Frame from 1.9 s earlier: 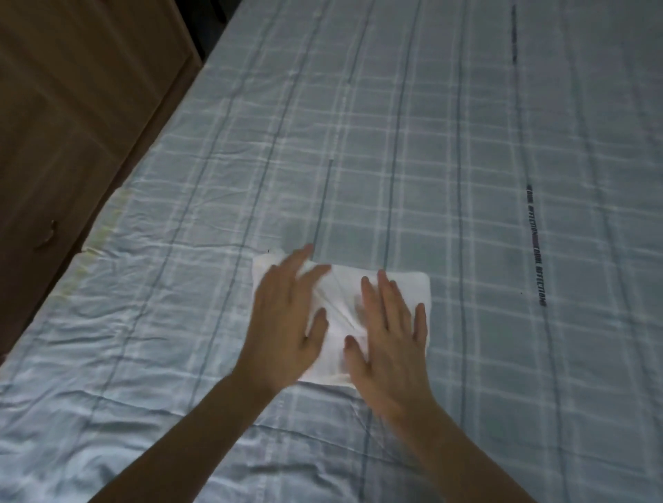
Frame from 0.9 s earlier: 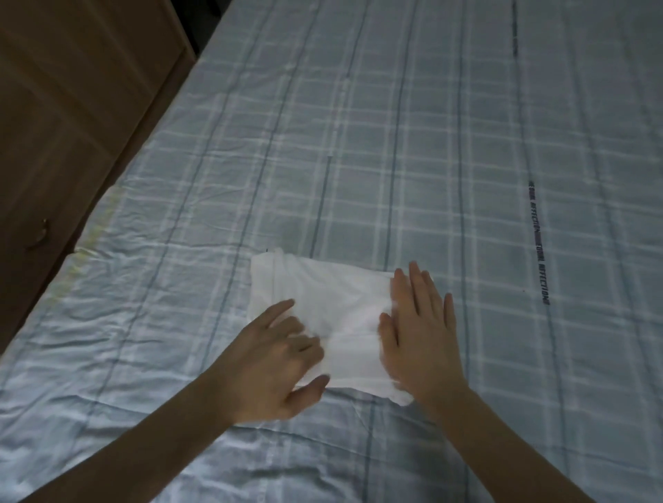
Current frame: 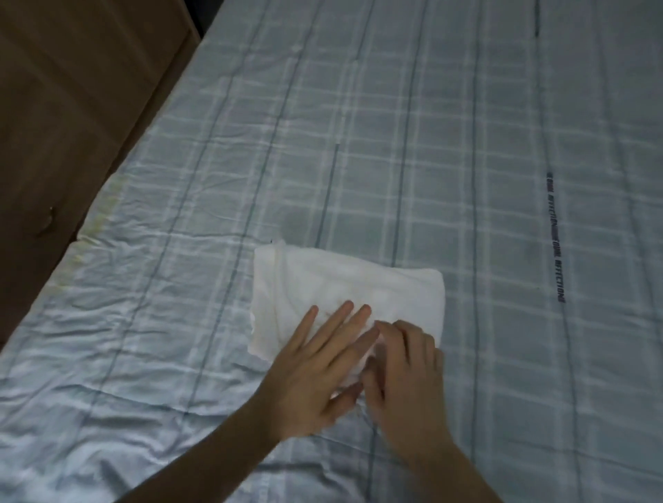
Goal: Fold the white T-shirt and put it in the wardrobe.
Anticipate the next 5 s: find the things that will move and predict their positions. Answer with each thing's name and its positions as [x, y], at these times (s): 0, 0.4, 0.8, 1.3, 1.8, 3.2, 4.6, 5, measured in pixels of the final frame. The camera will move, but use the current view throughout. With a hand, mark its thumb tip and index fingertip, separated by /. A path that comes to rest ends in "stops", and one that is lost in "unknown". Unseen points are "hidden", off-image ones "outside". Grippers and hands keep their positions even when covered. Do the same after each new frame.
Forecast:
white T-shirt: [349, 314] [348, 312] [349, 302] [339, 310] [351, 365] hidden hidden hidden
left hand: [358, 381]/[369, 328] [306, 374]/[337, 311] [316, 345]/[344, 297] [266, 382]/[327, 299] [310, 335]/[370, 275] unknown
right hand: [376, 359]/[377, 325] [384, 402]/[377, 336] [386, 381]/[381, 317] [375, 329]/[365, 286] [454, 338]/[409, 251] unknown

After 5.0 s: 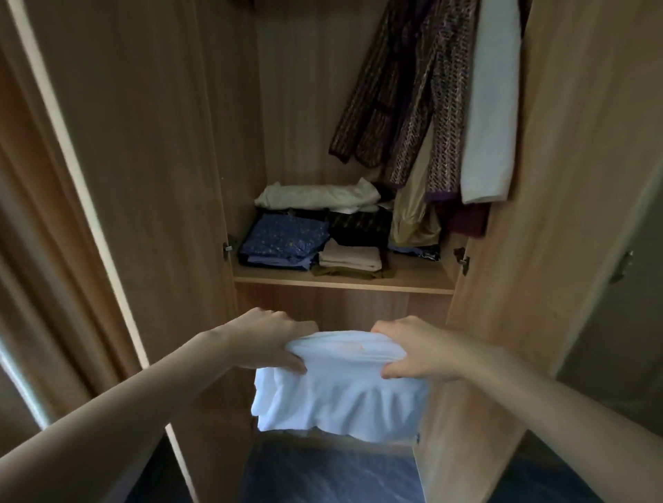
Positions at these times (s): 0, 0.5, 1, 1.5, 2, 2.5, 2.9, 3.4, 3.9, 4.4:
white T-shirt: [342, 386] [347, 320] [339, 265] [355, 215] [354, 237] [353, 252] [359, 254] [361, 245] stops
left hand: [309, 364]/[318, 334] [324, 302]/[332, 288] [319, 252]/[334, 242] [334, 217]/[341, 203] [349, 227]/[347, 232] [351, 234]/[352, 233] [357, 233]/[358, 232] [354, 264]/[357, 240] [351, 265]/[357, 239] [348, 262]/[355, 237]
right hand: [380, 375]/[374, 348] [375, 302]/[374, 291] [363, 247]/[361, 243] [375, 215]/[370, 205] [370, 230]/[368, 236] [363, 235]/[367, 235] [368, 234]/[375, 233] [364, 270]/[365, 248] [366, 273]/[363, 248] [366, 264]/[363, 236]

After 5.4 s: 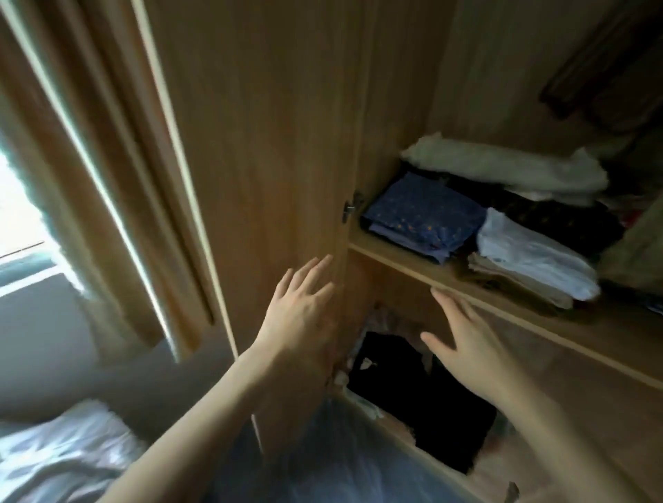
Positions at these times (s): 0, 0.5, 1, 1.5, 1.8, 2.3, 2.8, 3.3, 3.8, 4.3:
wooden wardrobe door: [269, 197] [272, 204] [275, 166] [386, 178] [448, 155] [421, 143] [428, 124] [441, 112] [440, 121] [436, 130]
left hand: [328, 317]/[336, 294] [226, 314]/[226, 266] [279, 306]/[268, 283] [462, 365]/[470, 323] [515, 319]/[529, 286] [481, 305]/[505, 273] [483, 290]/[509, 230] [485, 274]/[524, 184] [498, 243]/[538, 171] [502, 239]/[541, 168]
right hand: [423, 331]/[433, 285] [304, 350]/[316, 290] [388, 327]/[419, 278] outside unknown

